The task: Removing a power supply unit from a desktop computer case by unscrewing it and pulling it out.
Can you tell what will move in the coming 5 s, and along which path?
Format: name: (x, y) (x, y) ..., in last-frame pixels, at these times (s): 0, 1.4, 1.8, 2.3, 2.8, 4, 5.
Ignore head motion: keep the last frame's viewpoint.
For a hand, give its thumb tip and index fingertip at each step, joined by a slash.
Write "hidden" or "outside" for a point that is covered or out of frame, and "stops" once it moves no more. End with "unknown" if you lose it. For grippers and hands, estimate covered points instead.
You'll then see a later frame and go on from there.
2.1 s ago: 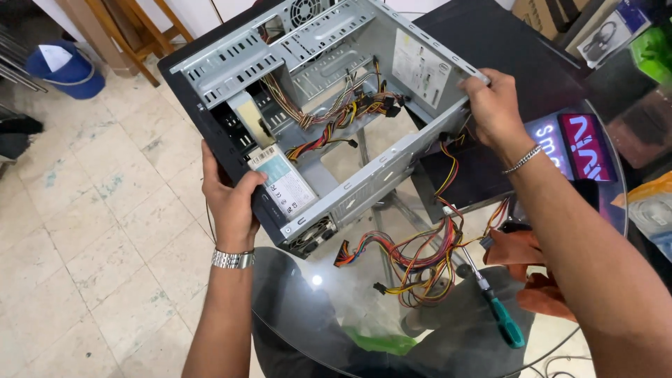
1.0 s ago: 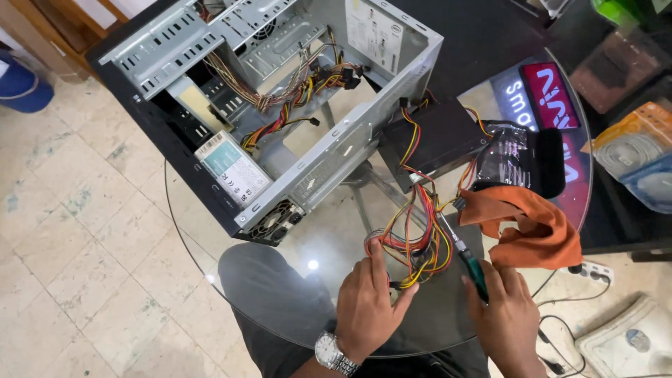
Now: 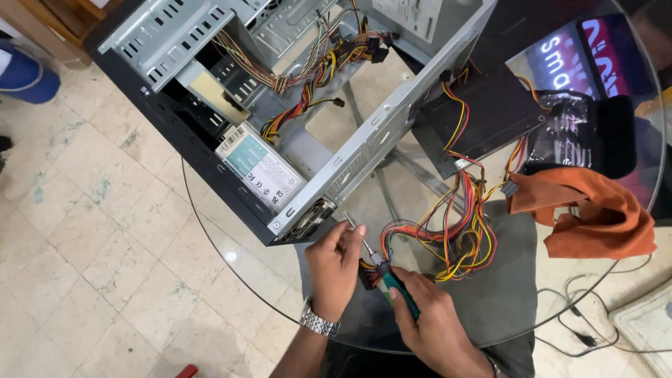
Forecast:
open desktop computer case: (299, 84) (299, 84) (299, 84) (299, 84) (286, 92) stops
green-handled screwdriver: (385, 273) (385, 271) (387, 252) (385, 255) (386, 253) (384, 255) (385, 259)
left hand: (360, 230)/(361, 234) (358, 227)/(363, 224) (356, 221)/(359, 236) (356, 218)/(359, 231) (294, 217)/(275, 188) (375, 238)/(372, 243) (373, 241)/(372, 232)
right hand: (394, 293)/(393, 267) (394, 289)/(390, 265) (400, 272)/(394, 250) (404, 261)/(388, 268) (391, 260)/(394, 262) (390, 273)/(396, 250) (399, 284)/(402, 263)

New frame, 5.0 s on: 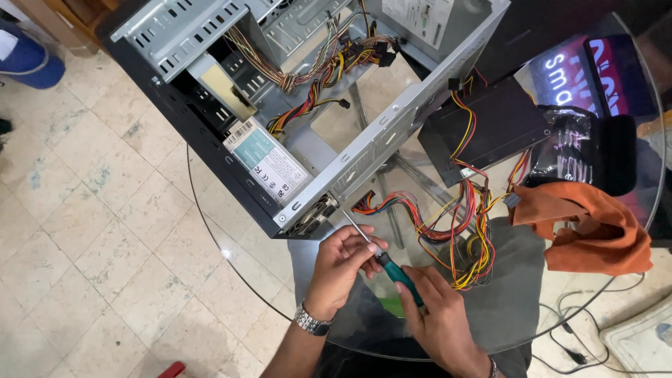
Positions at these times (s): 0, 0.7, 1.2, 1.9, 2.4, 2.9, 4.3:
green-handled screwdriver: (386, 262) (384, 263) (386, 260) (387, 263) (385, 264) (385, 263) (498, 326)
left hand: (375, 244)/(374, 234) (383, 253)/(375, 235) (382, 256)/(375, 231) (386, 256)/(370, 230) (386, 256)/(369, 229) (374, 239)/(371, 223) (473, 304)/(476, 260)
right hand: (399, 288)/(403, 267) (399, 292)/(407, 262) (400, 292)/(405, 267) (400, 289)/(404, 271) (392, 289)/(398, 270) (388, 288)/(396, 262) (460, 320)/(460, 307)

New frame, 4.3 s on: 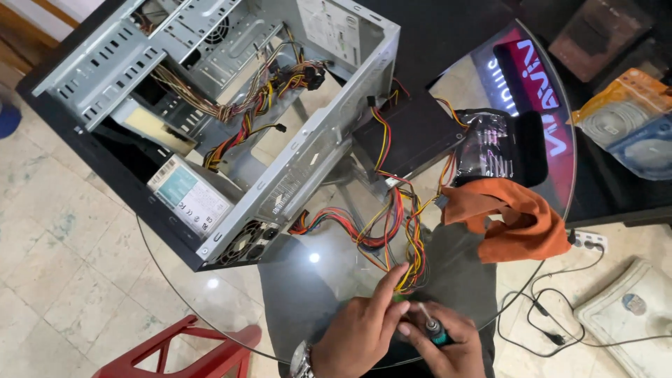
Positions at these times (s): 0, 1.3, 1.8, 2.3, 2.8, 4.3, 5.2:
green-handled screwdriver: (434, 328) (431, 256) (441, 286) (543, 218) (572, 152) (302, 321) (309, 307)
left hand: (407, 309)/(407, 266) (374, 221)/(373, 210) (372, 260)/(366, 238) (317, 277)/(307, 262) (380, 285)/(351, 239) (262, 281)/(272, 271) (310, 308)/(304, 289)
right hand: (399, 327)/(399, 313) (429, 267)/(433, 250) (433, 295)/(439, 290) (529, 224)/(546, 235) (539, 170)/(565, 172) (298, 320)/(301, 334) (317, 334)/(326, 313)

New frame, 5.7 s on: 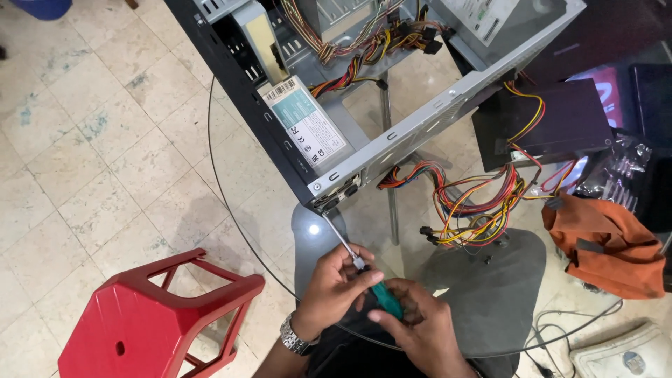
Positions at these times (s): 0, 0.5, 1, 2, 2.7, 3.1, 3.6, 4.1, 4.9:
green-handled screwdriver: (369, 275) (367, 270) (372, 267) (376, 262) (486, 300) (562, 270) (551, 251) (538, 246) (538, 248)
left hand: (381, 272)/(372, 262) (376, 269)/(377, 257) (382, 262)/(378, 260) (355, 241)/(364, 233) (405, 240)/(396, 250) (487, 266)/(470, 268) (408, 167)/(392, 131) (400, 108)/(422, 79) (473, 244)/(459, 233)
right hand: (377, 307)/(383, 292) (383, 306)/(381, 306) (384, 304)/(398, 284) (390, 293)/(396, 272) (511, 332)/(507, 314) (560, 297)/(576, 286) (551, 284)/(562, 272) (546, 270)/(555, 263) (389, 281)/(380, 242)

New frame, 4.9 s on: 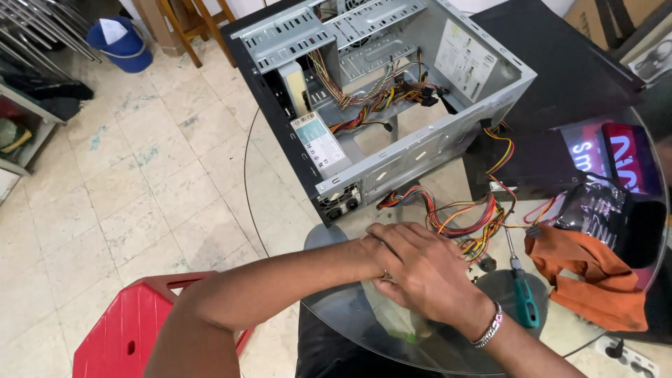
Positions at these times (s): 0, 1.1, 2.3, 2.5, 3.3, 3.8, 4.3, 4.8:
left hand: (454, 263)/(443, 254) (449, 267)/(439, 281) (449, 271)/(437, 281) (451, 267)/(440, 279) (455, 220)/(434, 230) (392, 139)/(392, 109) (359, 165)/(336, 137) (339, 174)/(337, 129)
right hand: (377, 283)/(370, 245) (491, 283)/(495, 307) (426, 319)/(428, 314) (416, 347)/(435, 347) (383, 334)/(411, 343) (384, 326)/(410, 338) (379, 324)/(408, 336) (379, 323)/(407, 334)

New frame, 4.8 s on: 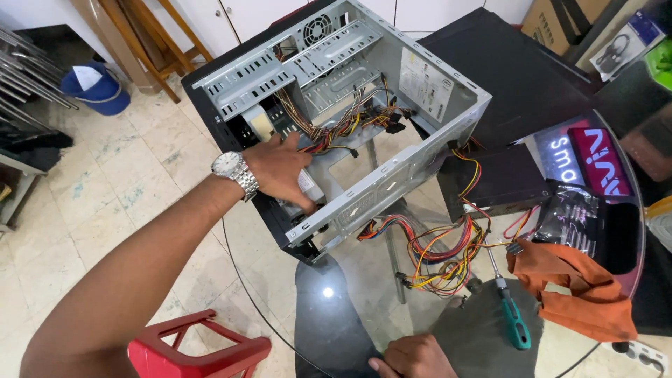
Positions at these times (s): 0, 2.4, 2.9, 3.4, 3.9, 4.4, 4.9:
silver power supply with teal label: (294, 184) outside (330, 376) (337, 338) (332, 321) stops
black power supply with cables: (491, 181) (491, 181) (491, 181) (491, 181) (491, 181) (469, 194) (458, 215)
left hand: (310, 213)/(306, 165) outside outside/(350, 350) outside/(348, 302) (318, 245)/(297, 217) (315, 229)/(297, 225) (271, 199)/(266, 181)
right hand: (369, 360)/(400, 367) (390, 196)/(377, 206) (402, 282)/(408, 251) (464, 251)/(461, 233) (517, 209)/(505, 138) (474, 236)/(501, 178) (457, 258)/(491, 196)

